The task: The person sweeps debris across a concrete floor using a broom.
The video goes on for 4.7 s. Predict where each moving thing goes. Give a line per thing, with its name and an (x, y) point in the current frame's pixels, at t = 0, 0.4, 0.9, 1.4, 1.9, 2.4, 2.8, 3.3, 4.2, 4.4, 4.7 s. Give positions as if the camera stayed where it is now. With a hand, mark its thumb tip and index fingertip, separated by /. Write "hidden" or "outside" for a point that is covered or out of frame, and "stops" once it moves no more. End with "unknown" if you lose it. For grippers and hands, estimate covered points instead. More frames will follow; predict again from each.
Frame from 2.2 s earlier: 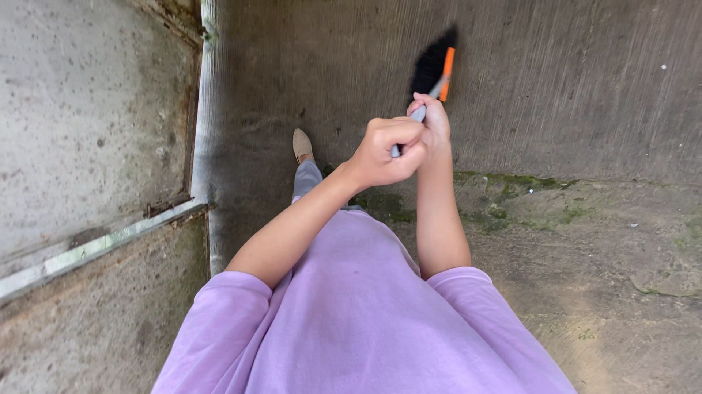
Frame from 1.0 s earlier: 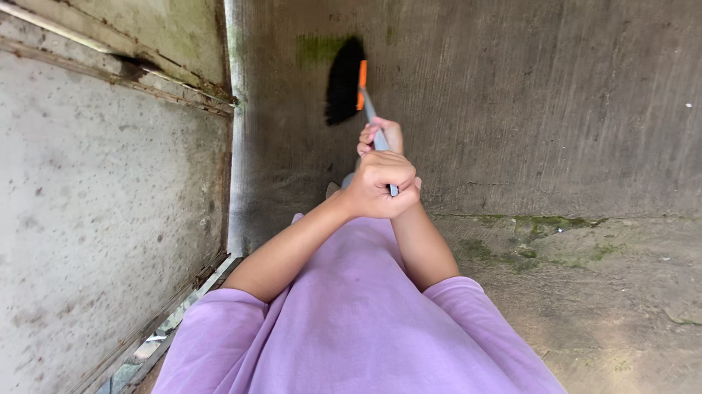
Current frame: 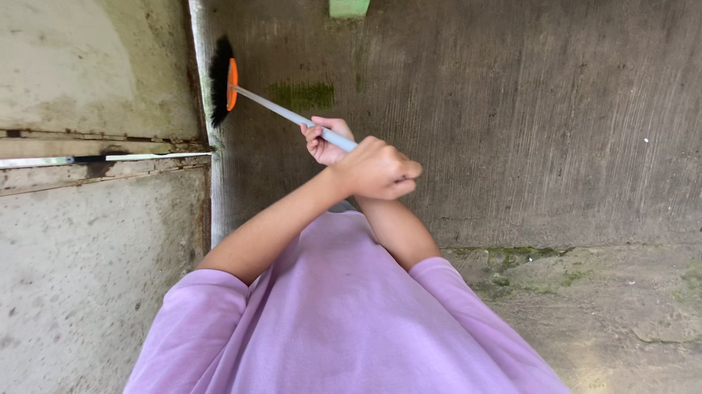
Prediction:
broom with grey handle and orange-black head: (291, 115) (382, 83) (528, 48) outside (619, 112) (592, 168) (533, 165) outside (615, 233) outside outside
left hand: (408, 176)/(395, 175) (462, 149)/(437, 149) (535, 79)/(491, 86) (591, 102)/(584, 83) (637, 108)/(621, 89) outside (642, 146)/(631, 144) outside outside outside outside
right hand: (314, 118)/(305, 126) (391, 99)/(387, 102) (487, 64)/(486, 79) (493, 29)/(492, 42) (570, 115)/(566, 124) (554, 162)/(553, 159) (500, 160)/(500, 160) (686, 146)/(664, 157) (563, 222)/(567, 221) (644, 223)/(630, 232) (697, 239)/(686, 249)

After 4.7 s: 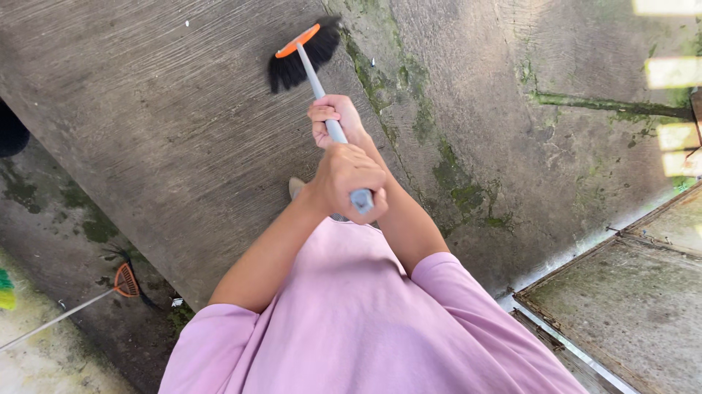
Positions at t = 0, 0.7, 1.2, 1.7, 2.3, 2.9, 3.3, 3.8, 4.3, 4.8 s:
broom with grey handle and orange-black head: (319, 96) (362, 69) outside outside outside outside outside outside outside outside
left hand: (377, 187)/(360, 189) outside/(310, 11) (321, 7)/(304, 18) outside outside outside outside outside outside outside
right hand: (315, 101)/(330, 106) (373, 73)/(369, 75) (319, 7)/(327, 23) outside outside outside outside outside outside outside

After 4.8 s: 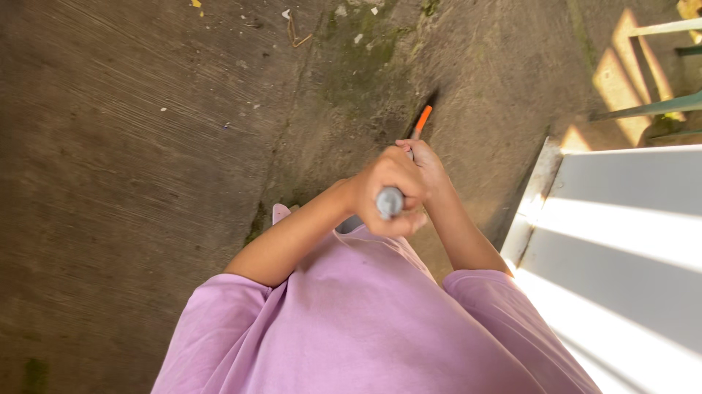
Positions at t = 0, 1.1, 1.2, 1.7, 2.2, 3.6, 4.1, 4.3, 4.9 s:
broom with grey handle and orange-black head: (411, 148) (389, 87) (398, 93) (305, 76) outside outside outside outside outside
debris of twigs, leaf and small scraps: (287, 28) (287, 28) (287, 28) (287, 28) (287, 28) (287, 28) (287, 28) outside outside
left hand: (417, 215)/(386, 202) (474, 155)/(446, 161) (444, 158)/(412, 166) (395, 123)/(375, 128) outside/(299, 7) outside outside outside outside
right hand: (396, 139)/(406, 144) (350, 93)/(362, 95) (361, 96)/(374, 98) (298, 92)/(315, 90) (331, 20)/(344, 26) outside outside outside outside

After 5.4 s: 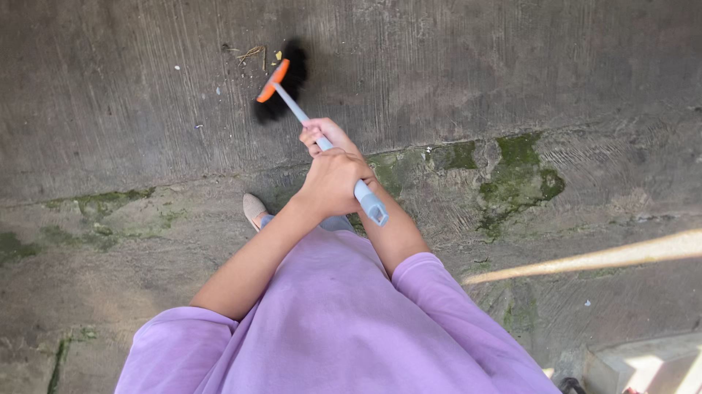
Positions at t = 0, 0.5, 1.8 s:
broom with grey handle and orange-black head: (308, 125) (357, 160) (339, 68)
debris of twigs, leaf and small scraps: (257, 58) (239, 48) (239, 48)
left hand: (366, 194)/(366, 189) (376, 220)/(337, 228) (355, 88)/(317, 94)
right hand: (305, 120)/(311, 127) (355, 144)/(356, 154) (335, 73)/(342, 82)

